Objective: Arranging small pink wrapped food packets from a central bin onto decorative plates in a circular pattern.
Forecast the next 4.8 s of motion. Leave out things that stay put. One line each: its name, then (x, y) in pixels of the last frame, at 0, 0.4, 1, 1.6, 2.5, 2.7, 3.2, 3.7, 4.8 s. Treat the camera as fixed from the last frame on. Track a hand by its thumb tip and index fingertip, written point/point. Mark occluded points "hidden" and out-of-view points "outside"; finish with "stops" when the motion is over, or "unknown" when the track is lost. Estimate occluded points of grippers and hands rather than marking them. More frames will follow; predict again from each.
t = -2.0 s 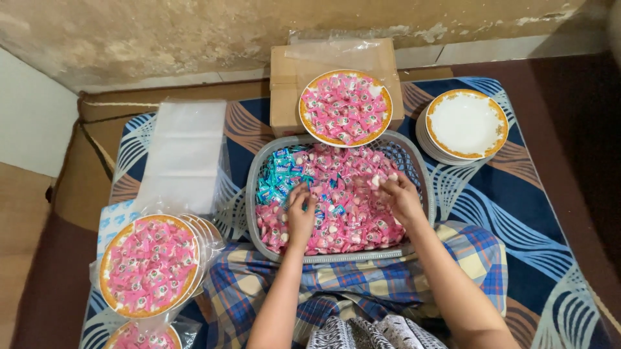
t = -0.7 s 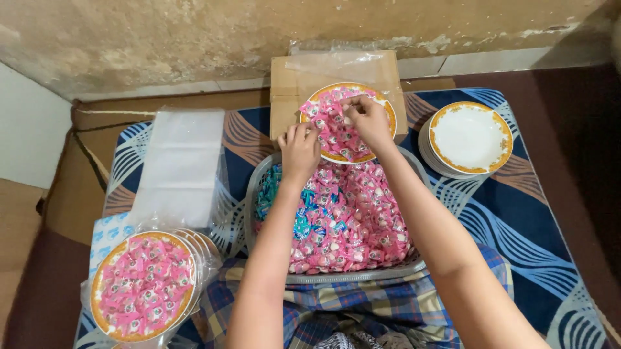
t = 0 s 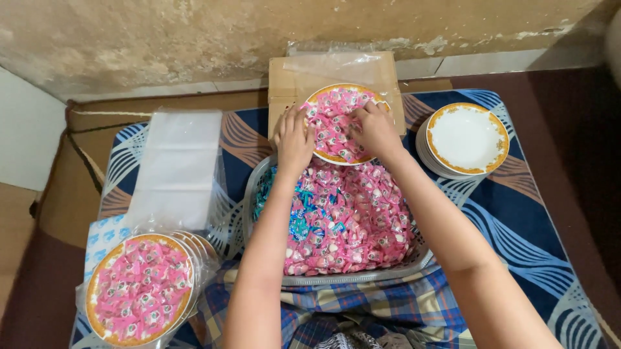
pink wrapped candy: (308, 112) (322, 111) hidden hidden hidden hidden hidden hidden hidden
pink wrapped candy: hidden hidden hidden (378, 217) (387, 213) (390, 197) (379, 109) (358, 104) hidden
pink wrapped candy: hidden hidden hidden (325, 212) (319, 209) (319, 210) (314, 205) (322, 113) (344, 120)
left hand: (313, 127)/(307, 112) (322, 121)/(318, 105) (359, 220)/(352, 197) (334, 220)/(330, 204) (327, 214)/(323, 203) (327, 213)/(325, 206) (317, 208)/(317, 198) (324, 120)/(325, 116) (340, 142)/(352, 118)
right hand: (351, 129)/(352, 118) (356, 133)/(350, 119) (373, 228)/(376, 195) (373, 215)/(371, 208) (379, 218)/(381, 203) (379, 196)/(381, 187) (383, 123)/(381, 110) (372, 107)/(357, 102) (405, 208)/(402, 199)

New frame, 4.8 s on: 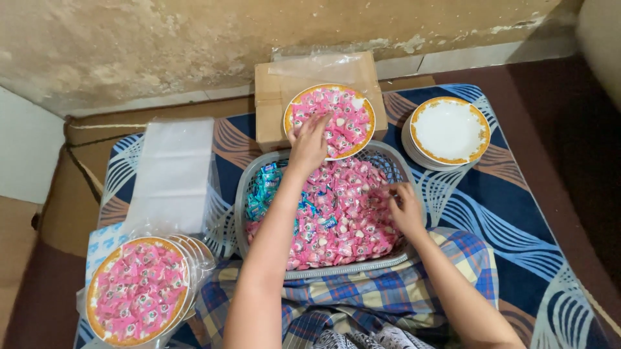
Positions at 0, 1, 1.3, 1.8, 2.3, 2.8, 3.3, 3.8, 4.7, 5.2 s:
pink wrapped candy: hidden hidden (372, 208) (369, 210) (371, 193) (381, 183) (372, 113) (362, 104) hidden hidden
pink wrapped candy: hidden hidden (328, 211) (321, 210) (312, 204) (314, 214) (314, 206) (305, 176) (307, 145) hidden
left hand: (323, 138)/(333, 114) (339, 225)/(339, 219) (329, 217)/(330, 213) (323, 214)/(325, 207) (315, 212)/(316, 209) (317, 215)/(317, 210) (317, 211)/(312, 206) (307, 180)/(307, 176) (309, 150)/(310, 138) (339, 230)/(330, 210)
right hand: (390, 198)/(387, 190) (360, 230)/(352, 218) (363, 214)/(361, 200) (377, 203)/(375, 199) (382, 189)/(380, 185) (380, 187)/(377, 182) (372, 114)/(375, 109) (364, 104)/(362, 101) (380, 189)/(378, 181) (349, 233)/(345, 216)

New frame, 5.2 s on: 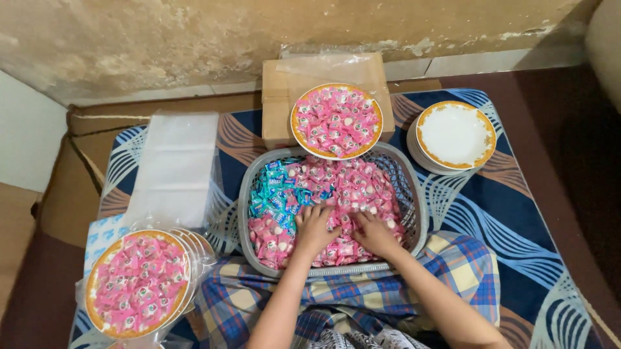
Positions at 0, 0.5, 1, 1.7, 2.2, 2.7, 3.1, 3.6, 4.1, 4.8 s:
pink wrapped candy: hidden (369, 209) (377, 208) (382, 130) (378, 133) hidden hidden hidden hidden hidden
pink wrapped candy: hidden hidden (301, 207) (296, 189) (308, 115) hidden hidden hidden hidden hidden
pink wrapped candy: hidden hidden hidden hidden hidden hidden hidden (369, 220) (374, 213) (370, 204)
left hand: (342, 229)/(333, 208) (317, 209)/(318, 205) (302, 206)/(304, 202) (294, 192)/(294, 182) (312, 117)/(313, 110) (317, 149)/(312, 141) (359, 248)/(356, 227) (317, 219)/(308, 200) (311, 217)/(293, 190) (320, 214)/(319, 208)
right hand: (351, 233)/(348, 215) (366, 214)/(365, 208) (374, 207)/(374, 204) (382, 135)/(384, 124) (377, 138)/(377, 128) (382, 198)/(383, 190) (357, 237)/(355, 215) (365, 223)/(360, 214) (372, 221)/(374, 202) (378, 210)/(374, 202)

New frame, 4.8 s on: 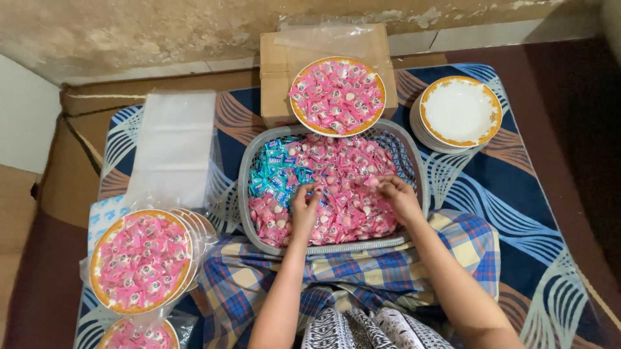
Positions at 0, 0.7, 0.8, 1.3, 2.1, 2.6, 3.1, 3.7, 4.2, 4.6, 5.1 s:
pink wrapped candy: (373, 181) (354, 86) (351, 90) hidden hidden hidden hidden hidden hidden hidden hidden
pink wrapped candy: (317, 187) (309, 81) (319, 81) hidden hidden hidden hidden hidden hidden hidden hidden
pink wrapped candy: hidden hidden hidden hidden hidden (369, 176) (385, 181) (382, 174) (370, 88) (367, 90) hidden
pink wrapped candy: hidden hidden hidden hidden hidden (319, 180) (313, 185) (303, 176) (298, 98) (308, 96) hidden
left hand: (322, 192)/(320, 186) (316, 91)/(315, 82) (325, 86)/(326, 81) (343, 110)/(337, 85) (339, 225)/(347, 203) (317, 191)/(323, 181) (314, 193)/(315, 177) (310, 175)/(308, 172) (302, 98)/(299, 91) (304, 104)/(310, 98) (347, 216)/(347, 195)
right hand: (380, 187)/(376, 179) (355, 96)/(350, 84) (352, 99)/(351, 86) (382, 156)/(378, 149) (359, 218)/(353, 201) (374, 183)/(369, 174) (379, 182)/(376, 177) (384, 183)/(377, 166) (360, 91)/(364, 84) (366, 93)/(364, 85) (359, 190)/(362, 168)

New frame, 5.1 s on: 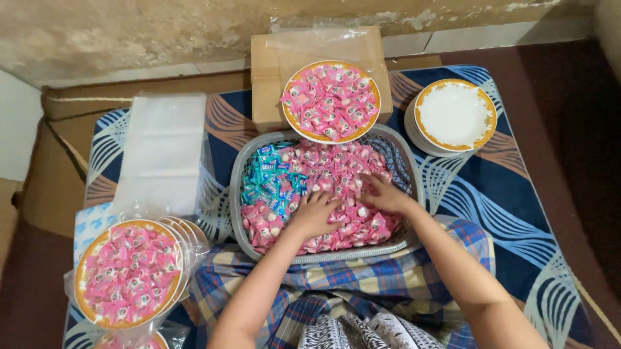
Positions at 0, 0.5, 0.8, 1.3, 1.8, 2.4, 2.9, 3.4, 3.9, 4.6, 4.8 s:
pink wrapped candy: hidden (361, 205) (373, 196) (382, 195) (382, 193) (369, 129) (333, 131) hidden hidden hidden hidden
pink wrapped candy: hidden (329, 197) (320, 197) (321, 196) (315, 189) (305, 121) (306, 122) (307, 129) hidden hidden hidden
left hand: (343, 225)/(343, 203) (334, 205)/(336, 195) (322, 201)/(323, 191) (321, 203)/(321, 190) (314, 193)/(314, 184) (304, 126)/(310, 119) (297, 134)/(306, 117) (320, 164)/(313, 143) (323, 130)/(319, 113) (294, 91)/(293, 91) (298, 98)/(290, 97)
right hand: (355, 199)/(358, 175) (353, 221)/(352, 201) (369, 207)/(369, 185) (374, 207)/(376, 196) (376, 196)/(373, 194) (371, 136)/(368, 127) (335, 139)/(332, 126) (374, 192)/(375, 180) (365, 208)/(363, 194) stops

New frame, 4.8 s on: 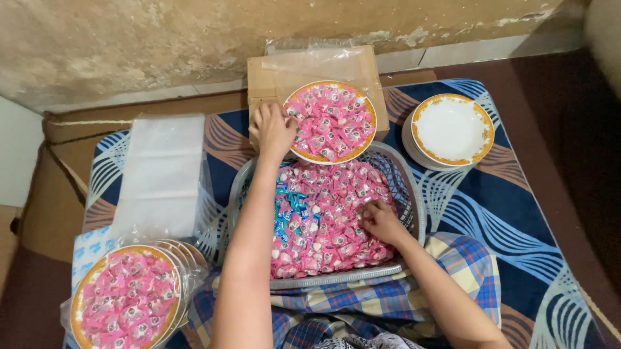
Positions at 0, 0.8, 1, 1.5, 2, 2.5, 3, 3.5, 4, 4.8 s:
pink wrapped candy: hidden hidden hidden (377, 213) (373, 212) (377, 201) (376, 128) (356, 102) (354, 106) hidden
pink wrapped candy: hidden hidden hidden (311, 221) (308, 212) (307, 208) (288, 133) (307, 105) (305, 103) hidden
left hand: (293, 119)/(285, 119) (344, 245)/(342, 218) (345, 242)/(344, 223) (307, 217)/(308, 208) (304, 218)/(306, 204) (308, 212)/(304, 204) (299, 136)/(296, 128) (310, 118)/(309, 117) (308, 121)/(307, 104) (312, 108)/(315, 103)
right hand: (361, 225)/(359, 212) (356, 239)/(353, 219) (358, 240)/(353, 226) (385, 200)/(372, 194) (381, 204)/(380, 212) (379, 200)/(377, 199) (381, 128)/(376, 122) (352, 106)/(352, 101) (355, 109)/(353, 101) (371, 214)/(368, 209)

